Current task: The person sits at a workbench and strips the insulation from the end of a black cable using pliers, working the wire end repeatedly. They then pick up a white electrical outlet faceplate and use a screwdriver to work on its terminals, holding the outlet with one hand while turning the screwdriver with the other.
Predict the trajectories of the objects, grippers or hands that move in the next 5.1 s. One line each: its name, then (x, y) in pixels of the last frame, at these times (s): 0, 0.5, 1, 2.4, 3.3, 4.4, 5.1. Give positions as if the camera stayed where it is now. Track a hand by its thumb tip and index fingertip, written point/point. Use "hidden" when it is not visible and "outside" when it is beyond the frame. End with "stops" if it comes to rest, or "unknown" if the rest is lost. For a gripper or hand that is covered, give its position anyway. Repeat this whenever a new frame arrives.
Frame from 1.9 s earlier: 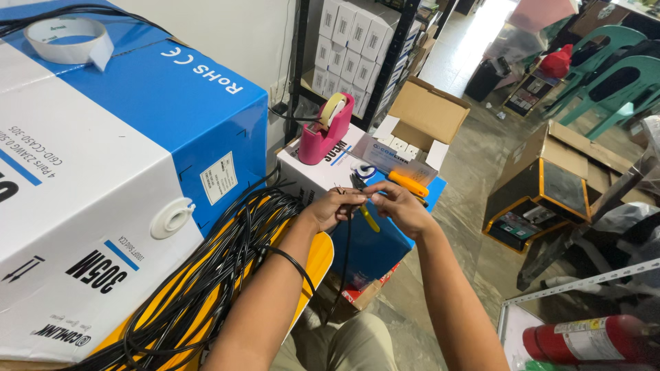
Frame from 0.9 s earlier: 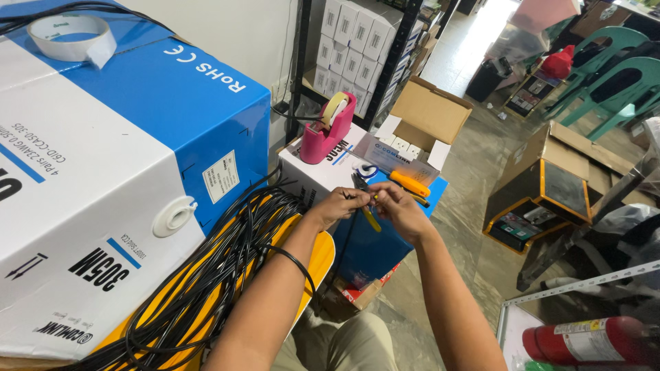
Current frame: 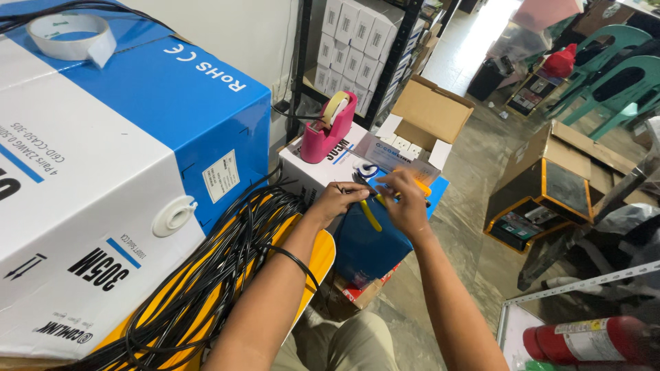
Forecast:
black cable with split wire end: (346, 212) (346, 208) (342, 205) (337, 217) (332, 207) stops
left hand: (367, 194)/(370, 192) (365, 193)/(366, 190) (351, 182)/(351, 177) (348, 190)/(350, 191) (346, 189)/(345, 184) (345, 189)/(345, 186) (344, 182)/(350, 177)
right hand: (380, 190)/(379, 181) (372, 189)/(376, 190) (362, 187)/(359, 187) (360, 188)/(358, 187) (361, 183)/(356, 186) (358, 187)/(354, 188) (358, 188)/(354, 186)

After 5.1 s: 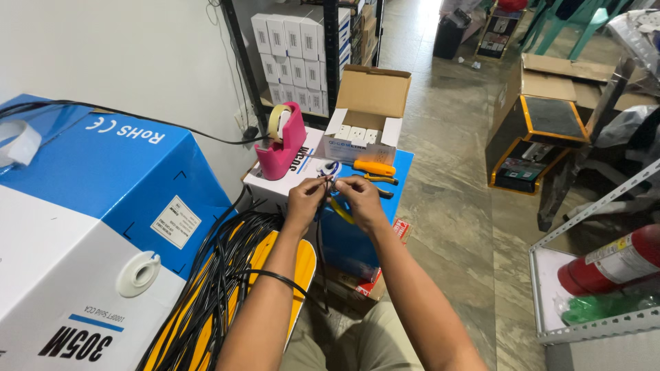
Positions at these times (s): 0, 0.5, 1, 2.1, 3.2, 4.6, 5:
black cable with split wire end: (321, 214) (321, 216) (330, 190) (339, 197) (326, 211) (326, 215) (327, 218)
left hand: (325, 184)/(330, 178) (320, 190)/(328, 185) (333, 179)/(335, 176) (358, 343)/(361, 321) (331, 178)/(331, 173) (327, 180)/(329, 174) (332, 180)/(332, 178)
right hand: (340, 186)/(336, 185) (333, 185)/(333, 183) (340, 176)/(340, 176) (343, 142)/(340, 142) (334, 176)/(334, 174) (334, 181)/(335, 178) (338, 179)/(341, 178)

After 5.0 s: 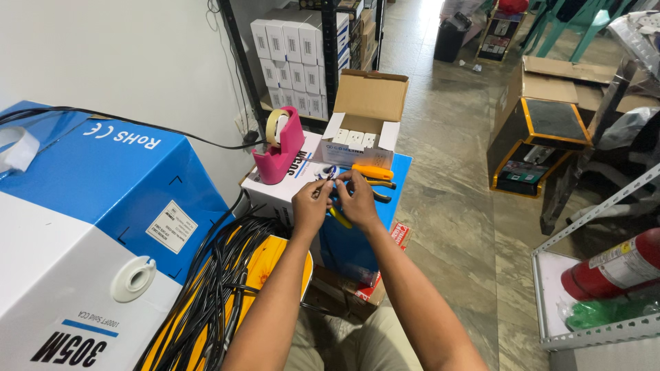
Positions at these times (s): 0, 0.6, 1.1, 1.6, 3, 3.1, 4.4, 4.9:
left hand: (331, 184)/(331, 182) (328, 183)/(329, 180) (330, 185)/(333, 185) (326, 184)/(333, 186) (323, 187)/(329, 197) (322, 187)/(329, 196) (337, 185)/(338, 182) (325, 179)/(327, 179)
right hand: (337, 182)/(340, 182) (334, 184)/(336, 182) (335, 183)/(338, 181) (334, 185)/(338, 180) (329, 195)/(332, 186) (330, 195)/(332, 186) (343, 182)/(343, 187) (329, 188)/(333, 178)

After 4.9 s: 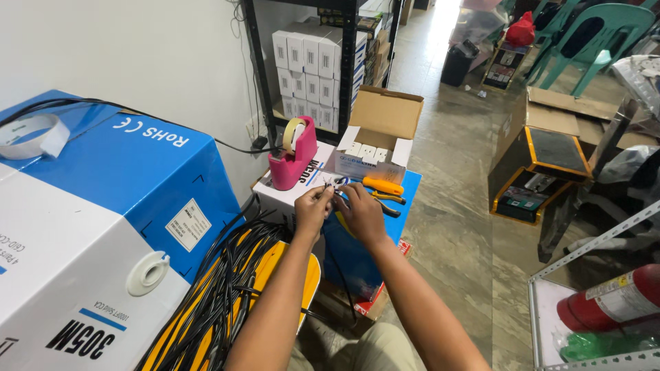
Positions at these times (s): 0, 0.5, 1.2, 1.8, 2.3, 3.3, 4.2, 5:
left hand: (331, 189)/(333, 190) (335, 193)/(337, 192) (338, 195)/(338, 189) (338, 193)/(339, 188) (338, 194)/(339, 190) (344, 194)/(347, 194) (345, 196)/(347, 195) (344, 198)/(348, 201)
right hand: (335, 199)/(341, 189) (341, 198)/(342, 193) (355, 198)/(351, 195) (352, 196)/(346, 197) (349, 195)/(350, 197) (358, 202)/(351, 191) (359, 204)/(353, 192) (355, 207)/(353, 202)

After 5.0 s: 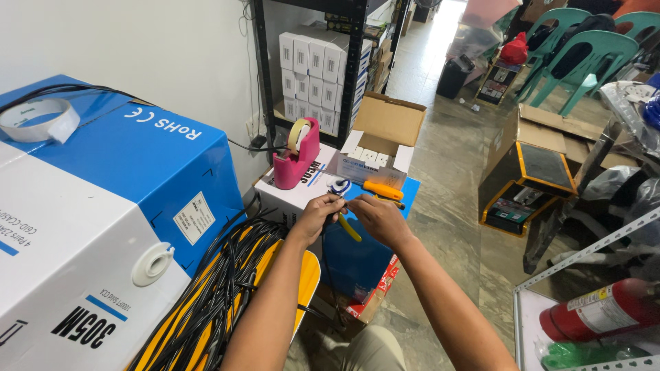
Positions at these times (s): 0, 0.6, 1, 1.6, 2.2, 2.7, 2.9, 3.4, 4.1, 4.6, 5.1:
right hand: (353, 211)/(351, 205) (356, 206)/(357, 211) (363, 201)/(359, 187) (354, 203)/(354, 211) (352, 205)/(354, 213) (354, 209)/(353, 206) (353, 208)/(355, 212) (364, 199)/(357, 200) (355, 200)/(355, 205) (349, 198)/(347, 200) (345, 206)/(346, 200)

